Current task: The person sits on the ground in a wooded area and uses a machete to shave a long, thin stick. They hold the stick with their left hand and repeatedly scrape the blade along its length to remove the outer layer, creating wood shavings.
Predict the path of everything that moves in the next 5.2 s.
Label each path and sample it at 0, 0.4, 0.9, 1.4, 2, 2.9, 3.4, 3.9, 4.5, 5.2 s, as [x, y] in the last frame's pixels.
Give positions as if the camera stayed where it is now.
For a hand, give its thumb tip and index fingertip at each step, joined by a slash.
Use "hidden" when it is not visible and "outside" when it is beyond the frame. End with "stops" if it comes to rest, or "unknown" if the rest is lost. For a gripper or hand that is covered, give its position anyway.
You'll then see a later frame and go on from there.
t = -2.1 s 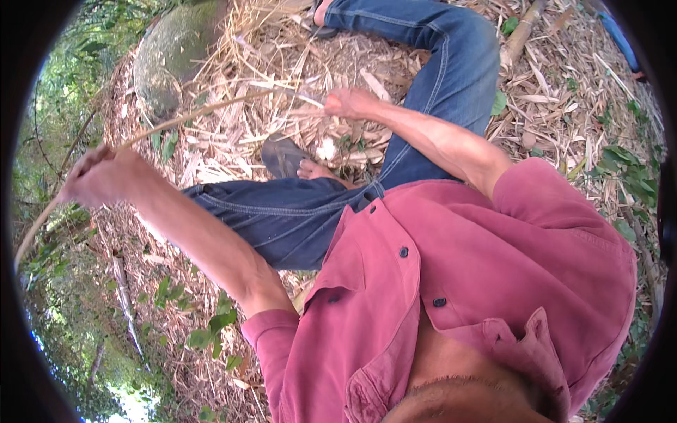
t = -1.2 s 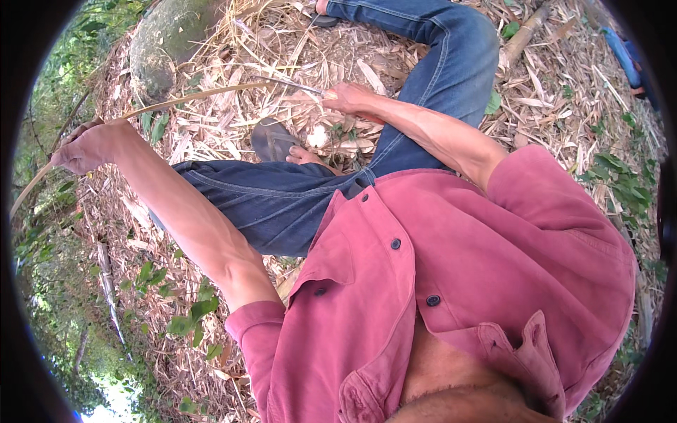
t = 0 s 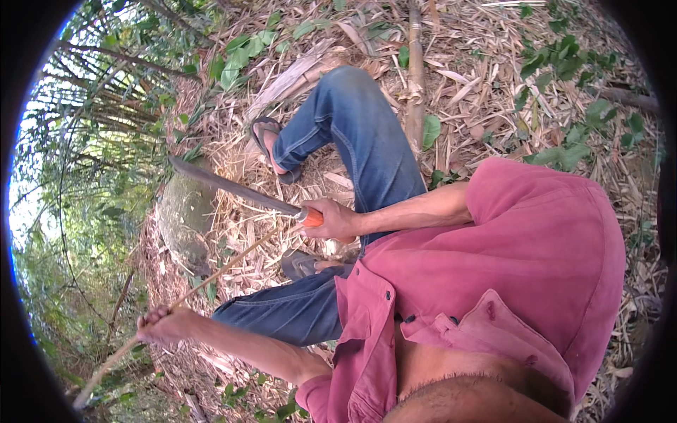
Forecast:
machete with orange handle: [259, 198] [269, 197] [273, 204] [276, 195] [269, 205] [256, 260] [271, 239] [260, 244] [280, 208] [255, 241]
long thin bamboo stick: [175, 304] [153, 287] [140, 273] [136, 246] [134, 242] [175, 313] [176, 306] [173, 304] [175, 304] [177, 309]
left hand: [137, 333]/[144, 320] [150, 286]/[150, 266] [126, 272]/[129, 264] [142, 238]/[147, 238] [142, 230]/[147, 233] [178, 299]/[185, 299] [174, 293]/[182, 296] stops
right hand: [304, 234]/[303, 213] [308, 240]/[310, 229] [307, 238]/[309, 230] [305, 233]/[304, 225] [303, 235]/[306, 229] [290, 262]/[286, 247] [295, 244]/[295, 234] [285, 241]/[286, 232] [299, 210]/[303, 205] [277, 240]/[278, 228]

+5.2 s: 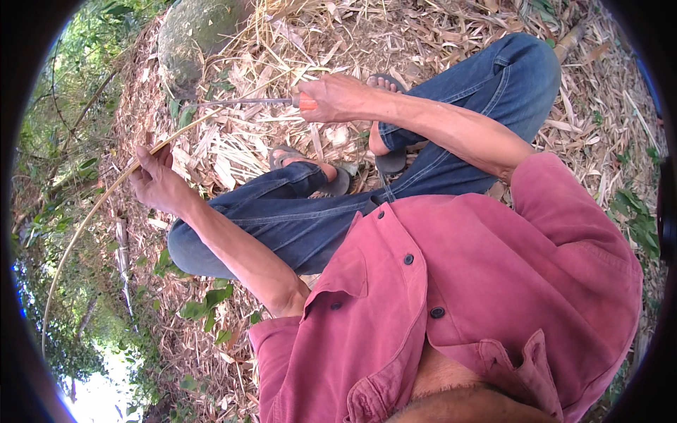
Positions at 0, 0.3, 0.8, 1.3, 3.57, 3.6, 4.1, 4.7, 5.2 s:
machete with orange handle: [275, 102] [299, 88] [305, 82] [316, 74] [278, 122] [277, 122] [309, 107] [321, 104] [326, 107]
long thin bamboo stick: [134, 167] [135, 165] [139, 169] [136, 171] [135, 183] [137, 176] [134, 192] stops
left hand: [139, 148]/[148, 153] [139, 148]/[149, 153] [141, 150]/[148, 157] [141, 151]/[148, 159] [125, 186]/[151, 164] [126, 181]/[152, 160] [126, 191]/[149, 169] [124, 191]/[147, 166] [122, 195]/[139, 166]
right hand: [304, 114]/[312, 98] [326, 103]/[328, 93] [332, 98]/[335, 81] [340, 82]/[347, 71] [307, 139]/[310, 125] [309, 139]/[311, 126] [328, 126]/[333, 112] [334, 116]/[342, 112] [326, 123]/[338, 126]

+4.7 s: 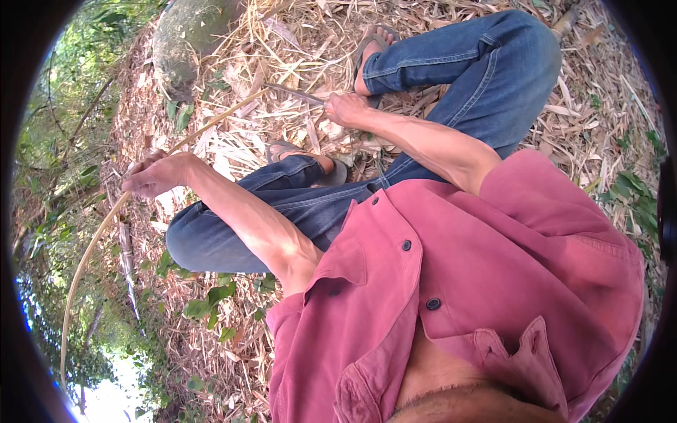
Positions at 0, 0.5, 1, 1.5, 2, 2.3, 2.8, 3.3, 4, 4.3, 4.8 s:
machete with orange handle: [312, 99] [316, 101] [300, 112] [314, 107] [277, 116] [289, 114] [313, 105] [325, 106] [333, 106] [335, 106] [285, 112]
long thin bamboo stick: [128, 194] [130, 195] [136, 195] [133, 182] [135, 168] [134, 164] [135, 166] [131, 157] [130, 161] [132, 184] [126, 181]
left hand: [119, 194]/[142, 169] [118, 197]/[134, 169] [126, 192]/[130, 177] [113, 184]/[117, 165] [119, 184]/[146, 153] [115, 178]/[143, 155] [113, 182]/[139, 156] [112, 172]/[139, 148] [114, 178]/[137, 148] [118, 205]/[127, 162] [115, 204]/[138, 166]
right hand: [325, 111]/[333, 107] [317, 117]/[330, 120] [324, 132]/[330, 117] [329, 127]/[339, 116] [306, 138]/[316, 122] [315, 135]/[326, 121] [331, 124]/[338, 111] [343, 125]/[352, 114] [346, 121]/[354, 108] [330, 117]/[352, 122] [304, 133]/[319, 120]

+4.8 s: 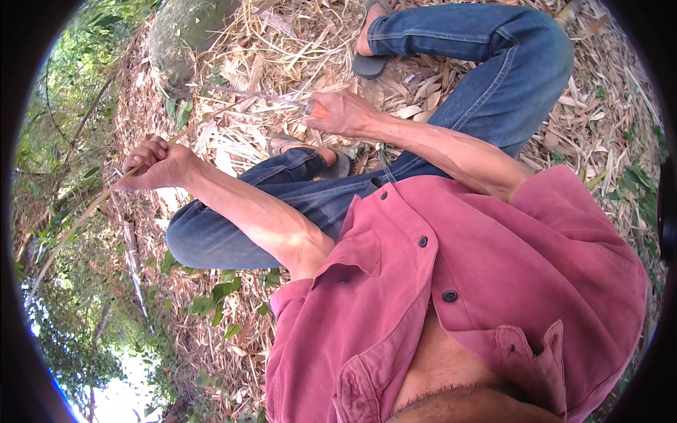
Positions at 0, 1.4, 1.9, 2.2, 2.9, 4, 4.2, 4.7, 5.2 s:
machete with orange handle: [288, 103] [262, 109] [288, 99] [290, 102] [326, 92] [304, 55] [317, 51] [311, 49] [306, 40]
long thin bamboo stick: [127, 178] [134, 169] [138, 166] [139, 160] [129, 169] [189, 34] [227, 26] [223, 71] [221, 72]
left hand: [116, 201]/[139, 161] [118, 194]/[142, 161] [120, 195]/[141, 164] [119, 194]/[141, 164] [112, 200]/[135, 162] [152, 64]/[164, 63] [285, 73]/[296, 75] [258, 92]/[271, 87] [291, 149]/[298, 133]
right hand: [308, 124]/[323, 110] [289, 126]/[301, 112] [313, 118]/[321, 104] [323, 122]/[331, 107] [344, 110]/[351, 94] [310, 99]/[319, 87] [318, 90]/[328, 76] [322, 95]/[336, 83] [347, 84]/[351, 54]

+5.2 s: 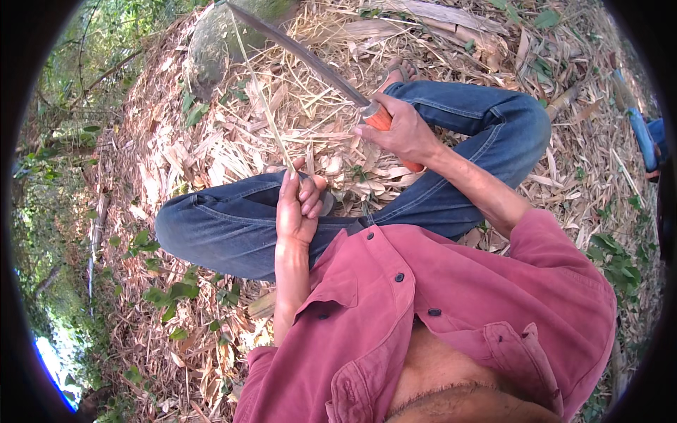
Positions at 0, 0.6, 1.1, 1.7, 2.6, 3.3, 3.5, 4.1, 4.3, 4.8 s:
machete with orange handle: [336, 82] [323, 140] [337, 104] [338, 80] [331, 83] [335, 50] [337, 33] [391, 62] [374, 76] [340, 112]
long thin bamboo stick: [257, 85] [288, 78] [298, 77] [298, 78] [290, 81] [281, 63] [274, 61] [227, 34] [298, 66] [314, 82]
left hand: [292, 173]/[302, 161] [298, 164]/[310, 167] [296, 173]/[306, 183] [286, 179]/[291, 189] [281, 187]/[288, 196] [278, 183]/[290, 188] [269, 170]/[281, 171] [169, 136]/[171, 139] [234, 148]/[237, 158] [270, 151]/[269, 162]
right hand: [358, 128]/[367, 105] [374, 139]/[364, 125] [374, 115]/[370, 103] [375, 96]/[370, 83] [363, 85]/[360, 79] [368, 73]/[359, 62] [351, 71]/[352, 54] [362, 96]/[366, 76] [363, 111]/[370, 98] [347, 130]/[361, 121]

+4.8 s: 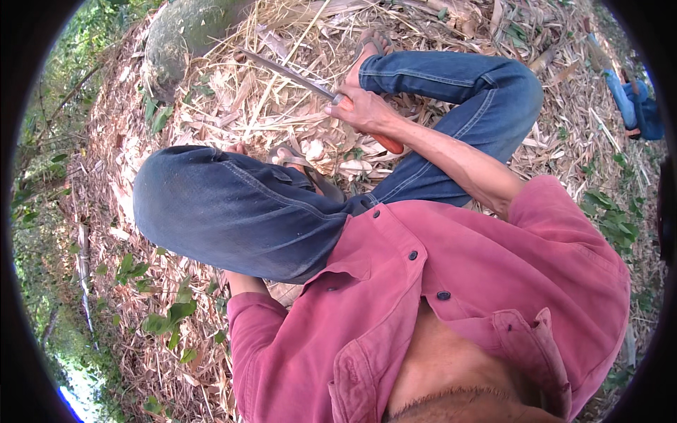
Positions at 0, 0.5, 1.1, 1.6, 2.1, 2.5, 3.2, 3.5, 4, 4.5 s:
machete with orange handle: [323, 92] [313, 106] [317, 102] [334, 119] [332, 125] stops
long thin bamboo stick: [281, 66] [277, 73] [278, 72] [257, 56] [200, 82] [162, 124] [247, 77] [283, 57] [289, 54] [279, 41]
left hand: [243, 144]/[244, 156] [244, 142]/[245, 154] [244, 141]/[245, 150] [216, 142]/[215, 150] [165, 209]/[159, 212] [129, 261]/[125, 261] [145, 205]/[150, 202] [169, 169]/[165, 174] [183, 146]/[179, 138] [238, 137]/[238, 129]
right hand: [328, 110]/[340, 100] [321, 121]/[331, 112] [326, 115]/[339, 111] [352, 132]/[360, 124] [209, 78]/[183, 71] [164, 143]/[164, 139] [235, 87]/[248, 90] [255, 78]/[266, 81] [267, 69]/[278, 75] [261, 79]/[273, 86]

